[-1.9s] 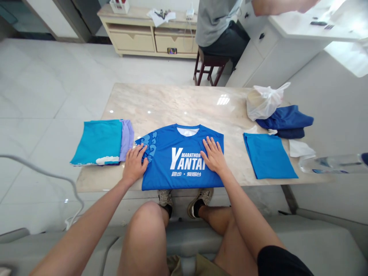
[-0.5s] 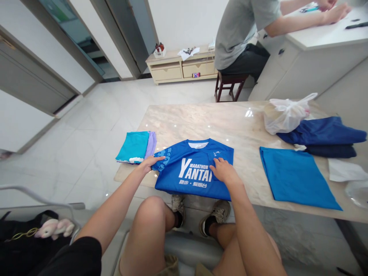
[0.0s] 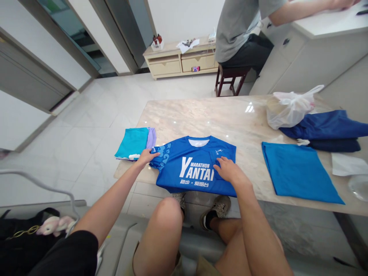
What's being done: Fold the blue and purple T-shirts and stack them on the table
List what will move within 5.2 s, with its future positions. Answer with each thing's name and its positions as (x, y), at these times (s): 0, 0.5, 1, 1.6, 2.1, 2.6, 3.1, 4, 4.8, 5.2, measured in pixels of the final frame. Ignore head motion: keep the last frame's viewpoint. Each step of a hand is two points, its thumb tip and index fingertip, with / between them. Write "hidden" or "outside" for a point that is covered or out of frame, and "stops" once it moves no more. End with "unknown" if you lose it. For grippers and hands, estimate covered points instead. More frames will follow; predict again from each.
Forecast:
blue Yantai Marathon T-shirt: (195, 166) (197, 168) (199, 166) (199, 168) (198, 167) (198, 138) stops
left hand: (162, 153)/(156, 152) (176, 159)/(180, 155) (183, 163)/(184, 151) (177, 153)/(172, 152) (178, 150)/(175, 149) (176, 91)/(173, 93) (168, 142)/(173, 142) (172, 223)/(180, 208) (142, 237)/(148, 220) (148, 232)/(153, 218)
right hand: (215, 164)/(216, 160) (217, 165)/(215, 162) (209, 172)/(210, 159) (231, 159)/(236, 159) (225, 156)/(236, 156) (234, 91)/(244, 97) (235, 143)/(234, 143) (225, 244)/(226, 223) (218, 255)/(223, 238) (225, 257)/(229, 235)

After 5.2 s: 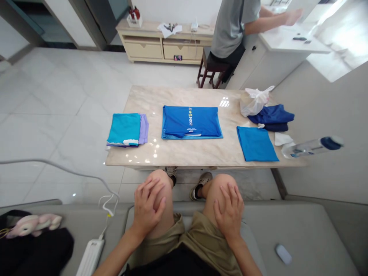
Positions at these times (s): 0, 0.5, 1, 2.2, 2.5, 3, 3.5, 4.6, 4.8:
left hand: (161, 197)/(165, 185) (171, 201)/(174, 187) (171, 203)/(173, 187) (173, 204)/(177, 190) (166, 206)/(169, 192) (155, 216)/(161, 201) (139, 215)/(134, 198) (166, 213)/(167, 198) (161, 213)/(161, 199)
right hand: (218, 202)/(221, 186) (221, 204)/(228, 190) (216, 211)/(221, 196) (211, 218)/(214, 205) (215, 231)/(224, 222) (215, 223)/(232, 208) (212, 185)/(217, 172) (214, 176)/(214, 175) (224, 149)/(223, 148)

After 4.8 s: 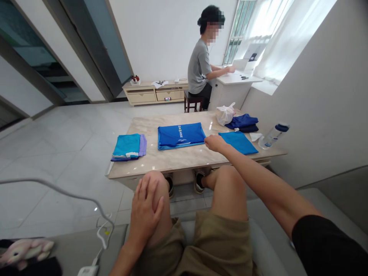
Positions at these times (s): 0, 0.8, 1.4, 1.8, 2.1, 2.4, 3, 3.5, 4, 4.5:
blue Yantai Marathon T-shirt: (182, 136) (181, 137) (178, 138) (176, 142) (175, 147) (171, 151) (173, 153) (171, 152) (171, 158) (168, 163)
left hand: (158, 196)/(157, 178) (161, 190)/(162, 175) (188, 152)/(188, 146) (183, 152)/(184, 151) (175, 158)/(175, 159) (165, 165)/(164, 166) (157, 148)/(155, 151) (154, 156)/(149, 156) (165, 168)/(163, 170) (150, 170)/(150, 171)
right hand: (206, 143)/(206, 145) (201, 143)/(200, 143) (187, 150)/(183, 149) (193, 158)/(188, 148) (198, 151)/(193, 151) (190, 146)/(190, 149) (185, 139)/(188, 142) (185, 144)/(189, 146) (183, 149)/(184, 150) (177, 142)/(178, 142)

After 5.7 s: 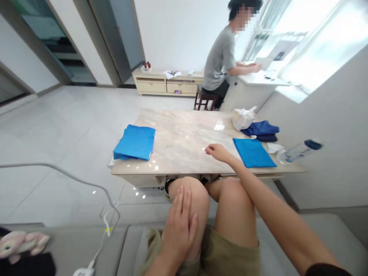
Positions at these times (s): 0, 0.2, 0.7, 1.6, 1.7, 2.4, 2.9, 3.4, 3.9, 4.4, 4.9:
plain bright blue T-shirt: (254, 153) (254, 153) (254, 153) (254, 153) (254, 153) (254, 153) (254, 153) (254, 153) (254, 153) (253, 149) (238, 144)
left hand: (190, 210)/(188, 189) (182, 213)/(181, 192) (162, 210)/(163, 193) (184, 185)/(187, 175) (183, 186)/(186, 175) (186, 189)/(185, 174) (180, 188)/(179, 174) (184, 187)/(182, 175) (176, 189)/(178, 176) unknown
right hand: (207, 152)/(208, 153) (237, 186)/(236, 176) (219, 211)/(238, 194) (217, 189)/(211, 178) (217, 190)/(211, 180) (211, 188)/(211, 177) (212, 185)/(211, 178) (213, 188)/(211, 181) (235, 163)/(229, 162) (247, 155)/(247, 153) unknown

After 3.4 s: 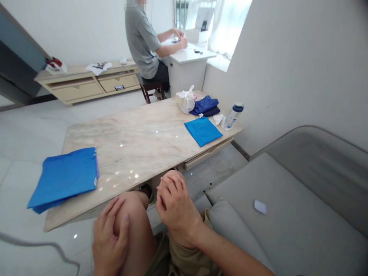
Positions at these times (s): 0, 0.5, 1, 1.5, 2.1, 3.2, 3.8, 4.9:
plain bright blue T-shirt: (203, 131) (203, 131) (204, 128) (185, 132) (140, 143) (125, 134) (141, 143) (137, 145)
right hand: (159, 195)/(156, 189) (181, 155)/(178, 154) (199, 136)/(200, 133) unknown

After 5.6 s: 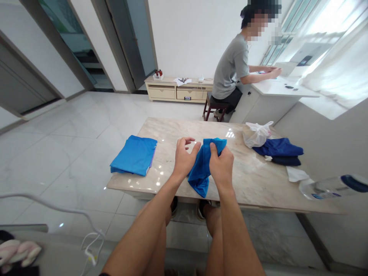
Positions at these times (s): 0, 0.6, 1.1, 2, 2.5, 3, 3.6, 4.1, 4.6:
plain bright blue T-shirt: (203, 165) (201, 168) (198, 164) (205, 165) (210, 157) (204, 163) (199, 173) (200, 171) (196, 179)
left hand: (199, 143)/(195, 142) (206, 147)/(202, 155) (195, 142)/(195, 145) (209, 155)/(202, 151) (204, 162)/(201, 154) (182, 150)/(184, 155) (176, 179)/(174, 174) (176, 163)/(177, 161) (164, 178)/(164, 176)
right hand: (212, 142)/(211, 153) (208, 141)/(210, 155) (199, 148)/(203, 151) (216, 142)/(215, 153) (225, 139)/(221, 145) (229, 145)/(226, 149) (240, 153)/(242, 149) (245, 151)/(244, 149) (240, 167)/(240, 167)

